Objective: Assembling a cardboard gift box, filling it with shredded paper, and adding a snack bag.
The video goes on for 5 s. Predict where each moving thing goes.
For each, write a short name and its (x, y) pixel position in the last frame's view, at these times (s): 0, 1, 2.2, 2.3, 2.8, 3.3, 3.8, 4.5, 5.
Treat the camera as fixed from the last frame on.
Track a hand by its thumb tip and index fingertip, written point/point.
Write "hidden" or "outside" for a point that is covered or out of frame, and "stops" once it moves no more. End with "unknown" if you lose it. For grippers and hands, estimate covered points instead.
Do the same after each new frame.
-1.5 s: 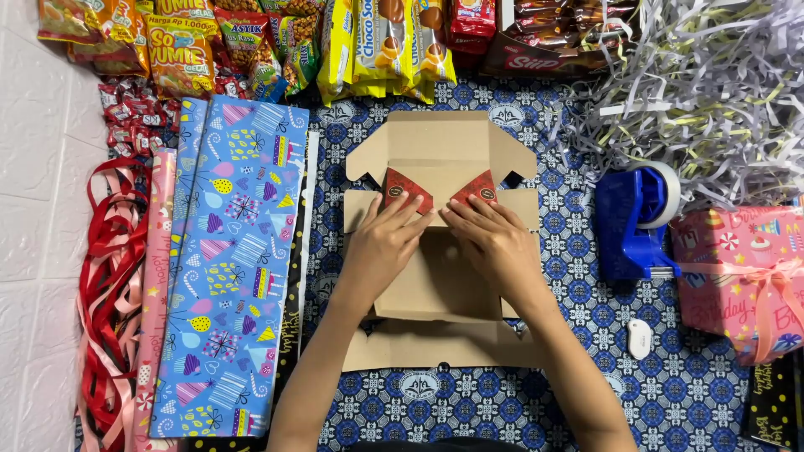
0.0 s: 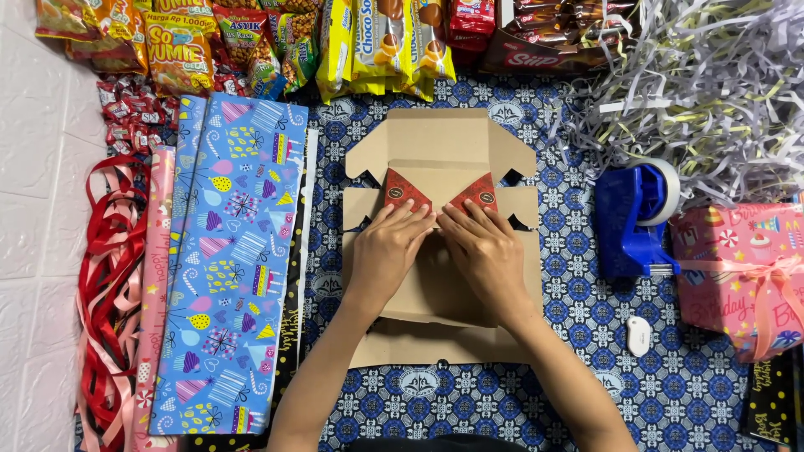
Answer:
left hand: (431, 232)/(439, 221) (407, 228)/(430, 208) (374, 299)/(361, 272) (369, 299)/(365, 272) (364, 297)/(368, 260) (367, 294)/(370, 255) (369, 293)/(372, 256) (369, 291)/(373, 259) (372, 293)/(376, 266)
right hand: (443, 231)/(438, 221) (483, 232)/(453, 205) (378, 250)/(377, 252) (378, 251)/(379, 254) (380, 246)/(388, 250) (378, 246)/(388, 252) (379, 250)/(388, 257) (380, 256)/(387, 263) (377, 258)/(387, 263)

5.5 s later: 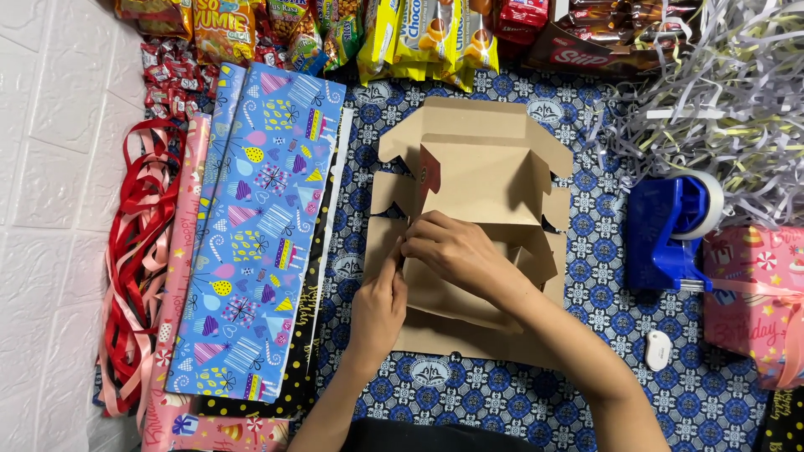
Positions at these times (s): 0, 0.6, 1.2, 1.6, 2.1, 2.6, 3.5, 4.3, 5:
folded brown cardboard box with red outside: (475, 234) (476, 234) (479, 234) (477, 234) (481, 233) (476, 213) (468, 211) stops
left hand: (397, 276)/(405, 251) (399, 276)/(409, 253) (403, 273)/(404, 239) (414, 245)/(404, 212) (423, 231)/(420, 211) (413, 221)/(411, 197) (412, 225)/(408, 201) (414, 237)/(402, 200) (406, 246)/(401, 201)
right hand: (408, 248)/(417, 256) (409, 244)/(418, 252) (447, 236)/(445, 240) (537, 244)/(542, 235) (537, 269)/(556, 250) (537, 245)/(548, 210) (525, 243)/(533, 197) (512, 243)/(530, 196) (523, 248)/(531, 195)

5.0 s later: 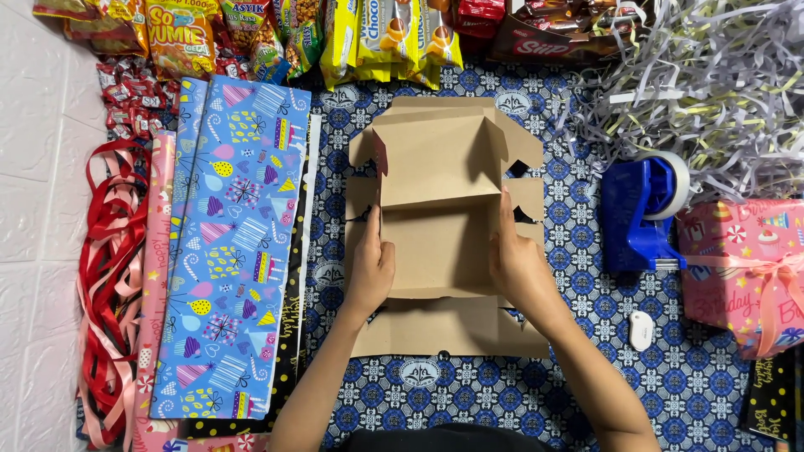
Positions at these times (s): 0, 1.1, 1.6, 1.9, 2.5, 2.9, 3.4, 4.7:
left hand: (383, 250)/(375, 206) (379, 242)/(385, 185) (374, 242)/(387, 185) (379, 242)/(372, 188) (388, 228)/(379, 199) (378, 219)/(379, 212) (376, 217)/(375, 217) (382, 248)/(371, 211)
right hand: (498, 243)/(501, 190) (493, 240)/(499, 184) (497, 239)/(494, 197) (496, 239)/(502, 195) (500, 221)/(500, 203) (506, 214)/(499, 207) (501, 213)/(495, 215) (500, 244)/(495, 205)

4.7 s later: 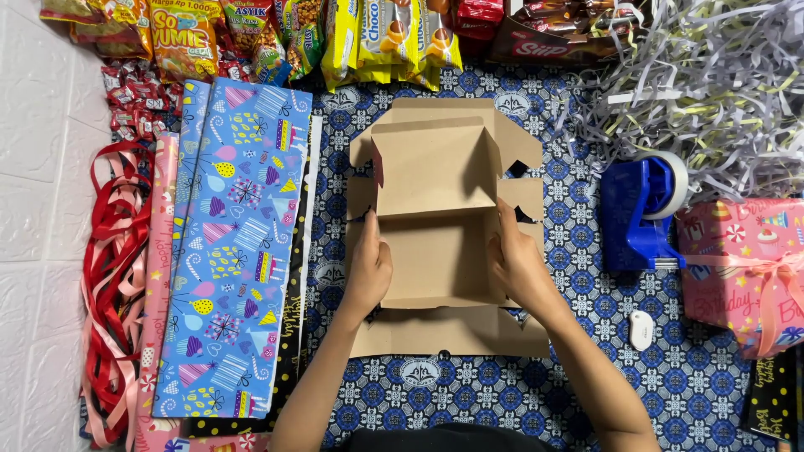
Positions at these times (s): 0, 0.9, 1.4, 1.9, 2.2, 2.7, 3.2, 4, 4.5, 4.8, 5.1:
folded brown cardboard box with red outside: (437, 218) (446, 189) stops
left hand: (381, 247)/(371, 211) (389, 208)/(381, 172) (399, 216)/(382, 174) (393, 221)/(380, 175) (390, 222)/(381, 176) (390, 221)/(382, 175) (391, 219)/(382, 176) (389, 219)/(379, 177) (400, 209)/(382, 162) (390, 218)/(370, 172) (390, 220)/(377, 177)
right hand: (498, 243)/(494, 204) (504, 214)/(506, 176) (497, 212)/(503, 177) (501, 217)/(505, 175) (497, 216)/(502, 171) (498, 217)/(502, 173) (496, 218)/(501, 172) (502, 220)/(502, 174) (493, 217)/(494, 163) (487, 221)/(509, 160) (493, 226)/(521, 173)

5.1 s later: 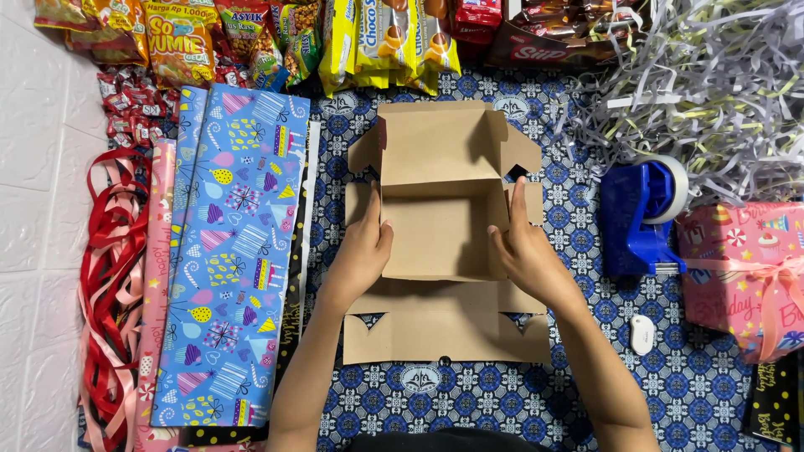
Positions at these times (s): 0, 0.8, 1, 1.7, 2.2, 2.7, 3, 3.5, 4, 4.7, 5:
left hand: (388, 227)/(375, 183) (388, 235)/(379, 192) (386, 238)/(378, 193) stops
right hand: (493, 232)/(521, 178) (491, 232)/(497, 195) stops

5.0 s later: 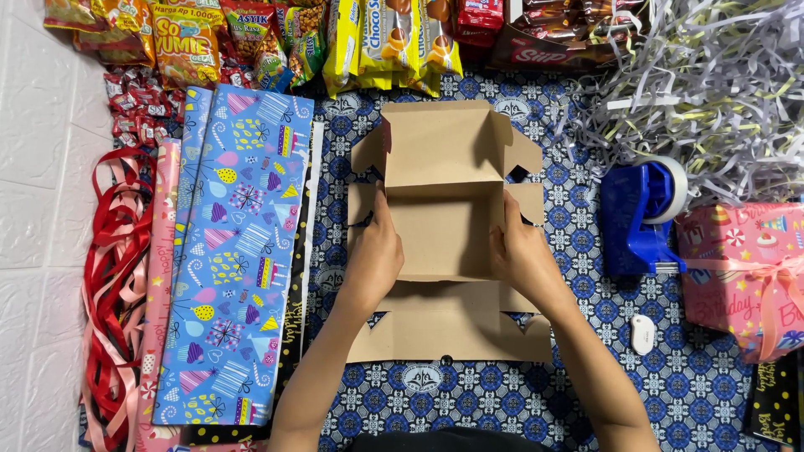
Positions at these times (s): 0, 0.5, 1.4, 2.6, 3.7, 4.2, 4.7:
folded brown cardboard box with red outside: (445, 193) (439, 206) (436, 209) (436, 210) (437, 215) stops
left hand: (387, 241)/(381, 190) (401, 234)/(364, 188) (476, 261)/(477, 243) (475, 266)/(474, 249) (473, 267)/(474, 248) (475, 266)/(477, 246) (367, 227)/(357, 245)
right hand: (498, 234)/(499, 195) (521, 220)/(517, 202) (516, 222)/(512, 200) (509, 222)/(509, 209) (510, 226)/(508, 217) (510, 223)/(510, 207) (503, 219)/(509, 210)

